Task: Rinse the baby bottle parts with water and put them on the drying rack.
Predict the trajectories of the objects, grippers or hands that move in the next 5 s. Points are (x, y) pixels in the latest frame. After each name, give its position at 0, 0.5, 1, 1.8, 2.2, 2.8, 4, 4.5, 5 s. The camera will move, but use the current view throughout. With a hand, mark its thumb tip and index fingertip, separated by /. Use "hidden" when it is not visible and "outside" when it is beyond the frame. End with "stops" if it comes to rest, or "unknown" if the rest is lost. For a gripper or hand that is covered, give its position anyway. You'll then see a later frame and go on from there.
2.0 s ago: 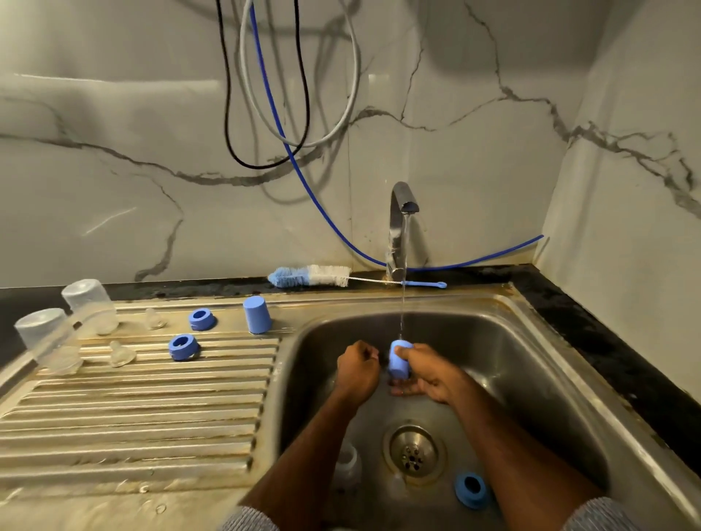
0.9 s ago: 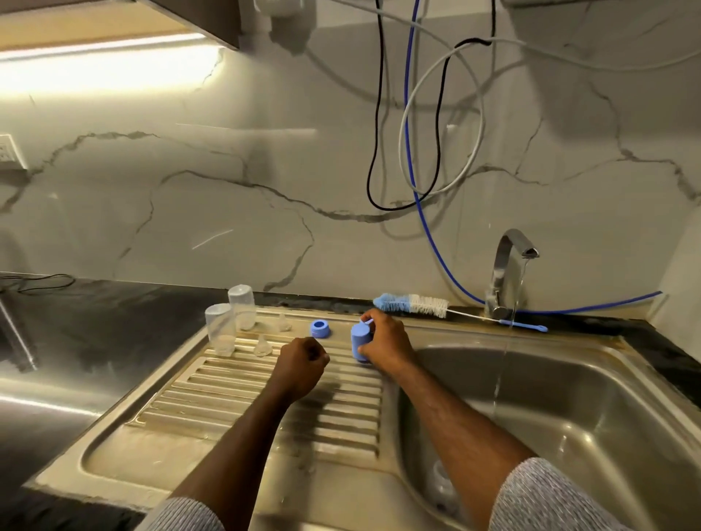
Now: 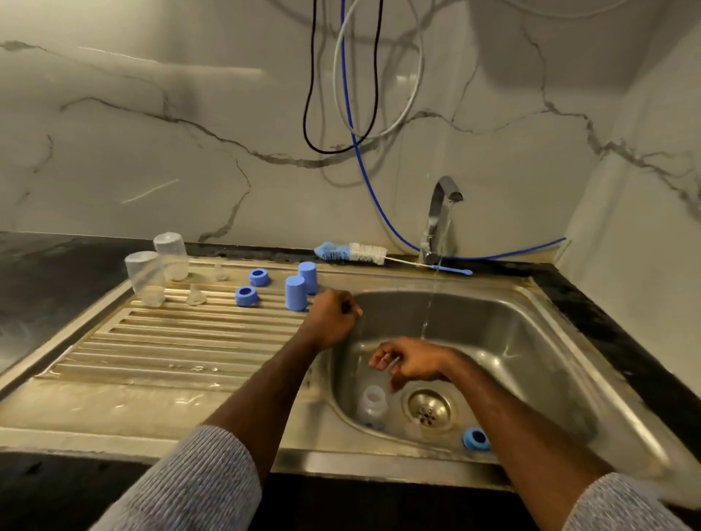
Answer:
clear baby bottle with colorful print: (373, 406) (388, 361) (418, 325) (426, 314) (423, 310) (421, 312) (423, 307) (438, 312) (422, 309)
left hand: (357, 310)/(355, 317) (387, 313)/(387, 319) (421, 337)/(412, 318) (410, 303)/(434, 327) (423, 305)/(417, 301) (416, 298)/(415, 304) (401, 297)/(426, 313) (424, 317)/(428, 293) (402, 306)/(418, 323)
right hand: (391, 389)/(371, 367) (390, 352)/(391, 340) (435, 312)/(432, 313) (421, 304)/(425, 296) (433, 294)/(423, 298) (431, 293)/(424, 297) (441, 295)/(429, 303) (458, 314)/(440, 322) (427, 299)/(437, 288)

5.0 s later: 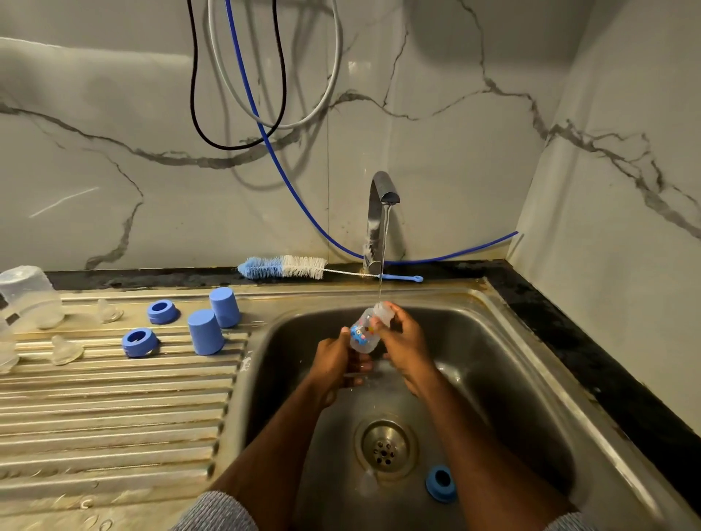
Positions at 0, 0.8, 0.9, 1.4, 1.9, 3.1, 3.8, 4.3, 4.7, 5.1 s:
clear baby bottle with colorful print: (370, 328) (373, 372) (378, 370) (380, 364) (373, 366) (373, 371) (379, 351) (380, 391) (334, 375) (245, 346)
left hand: (345, 330)/(366, 347) (344, 351)/(349, 356) (345, 353)/(350, 358) (346, 354)/(350, 361) (349, 356)/(352, 361) (346, 352)/(351, 357) (350, 354)/(355, 357) (346, 364)/(348, 370) (273, 357)/(267, 364) (125, 375)/(104, 393)
right hand: (373, 319)/(385, 302) (363, 380)/(367, 349) (365, 376)/(373, 351) (366, 375)/(376, 351) (363, 374)/(376, 345) (361, 365)/(378, 358) (366, 364)/(382, 344) (383, 399)/(376, 372) (337, 382)/(329, 342) (248, 348)/(257, 302)

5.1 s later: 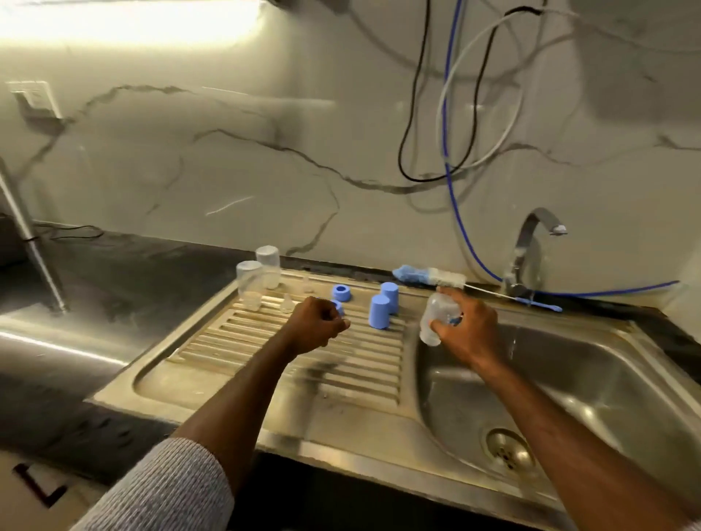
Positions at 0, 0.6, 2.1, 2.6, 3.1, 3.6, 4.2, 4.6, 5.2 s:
clear baby bottle with colorful print: (439, 319) (224, 303) (228, 312) hidden hidden hidden hidden hidden hidden
left hand: (346, 323)/(334, 332) (201, 331)/(193, 335) (425, 334)/(416, 342) (488, 354)/(479, 365) (497, 364)/(494, 354) (507, 359)/(508, 349) (511, 352)/(512, 349) stops
right hand: (429, 324)/(435, 294) (221, 315)/(236, 278) (451, 357)/(443, 352) (505, 475)/(493, 459) (517, 360)/(510, 356) (508, 349)/(504, 348) (511, 344)/(503, 344) stops

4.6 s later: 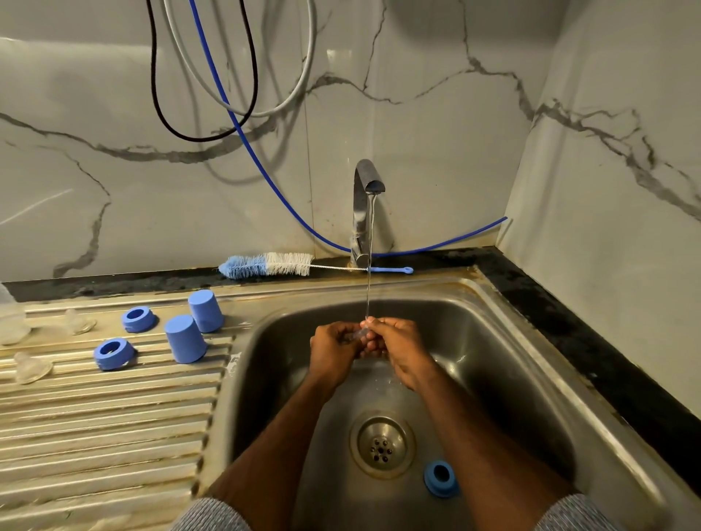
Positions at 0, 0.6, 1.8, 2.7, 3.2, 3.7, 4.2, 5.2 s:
left hand: (368, 334)/(368, 330) (366, 333)/(369, 334) (355, 337)/(355, 322) (364, 350)/(365, 341) (356, 347)/(363, 347) (361, 352)/(359, 329) (370, 347)/(370, 335) (350, 344)/(345, 332)
right hand: (368, 321)/(360, 328) (366, 323)/(360, 326) (361, 337)/(366, 341) (359, 342)/(359, 347) (361, 347)/(359, 356) (358, 349)/(362, 337) (365, 336)/(365, 331) (356, 346)/(362, 341)

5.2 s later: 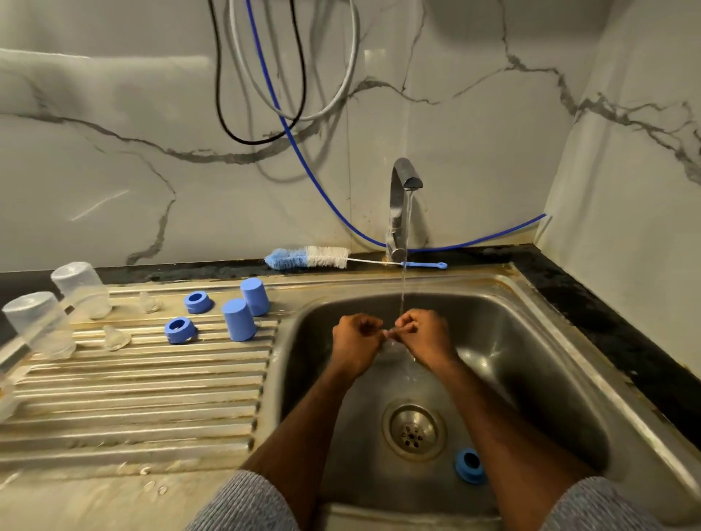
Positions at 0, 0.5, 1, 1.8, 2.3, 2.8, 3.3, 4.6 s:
clear bottle nipple: (389, 334) (354, 342) (184, 358) (70, 393) stops
light blue screw ring: (471, 464) (471, 464) (471, 464) (471, 464) (471, 464) (471, 464) (468, 462) (392, 313)
left hand: (384, 332)/(380, 321) (272, 337)/(272, 343) (92, 407)/(91, 414) (11, 420)/(8, 426) (267, 345)/(266, 357) (414, 372)/(410, 377) (397, 362)/(398, 368) (383, 317)/(391, 312)
right hand: (389, 335)/(396, 331) (345, 332)/(347, 329) (171, 352)/(165, 343) (67, 386)/(70, 365) (302, 353)/(300, 353) (460, 444)/(464, 428) (458, 460)/(459, 437) (397, 307)/(395, 305)

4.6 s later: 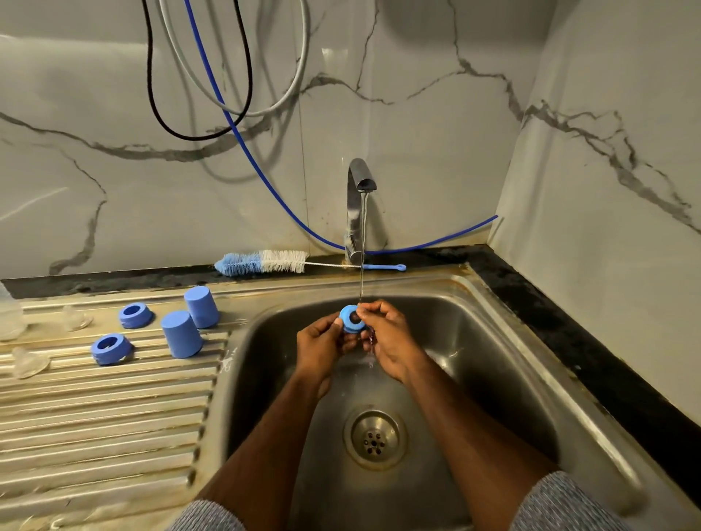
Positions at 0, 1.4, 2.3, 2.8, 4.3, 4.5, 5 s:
light blue screw ring: (352, 319) (358, 319) (360, 321) (360, 316) (357, 312) (354, 311) (367, 325)
left hand: (342, 323)/(351, 317) (364, 326)/(357, 308) (353, 325)/(366, 312) (349, 318)/(355, 308) (358, 326)/(353, 306) (357, 320)/(352, 305) (356, 327)/(371, 335)
right hand: (357, 312)/(355, 310) (367, 314)/(359, 324) (355, 303)/(354, 310) (367, 303)/(353, 301) (366, 316)/(353, 309) (364, 322)/(348, 320) (379, 316)/(374, 326)

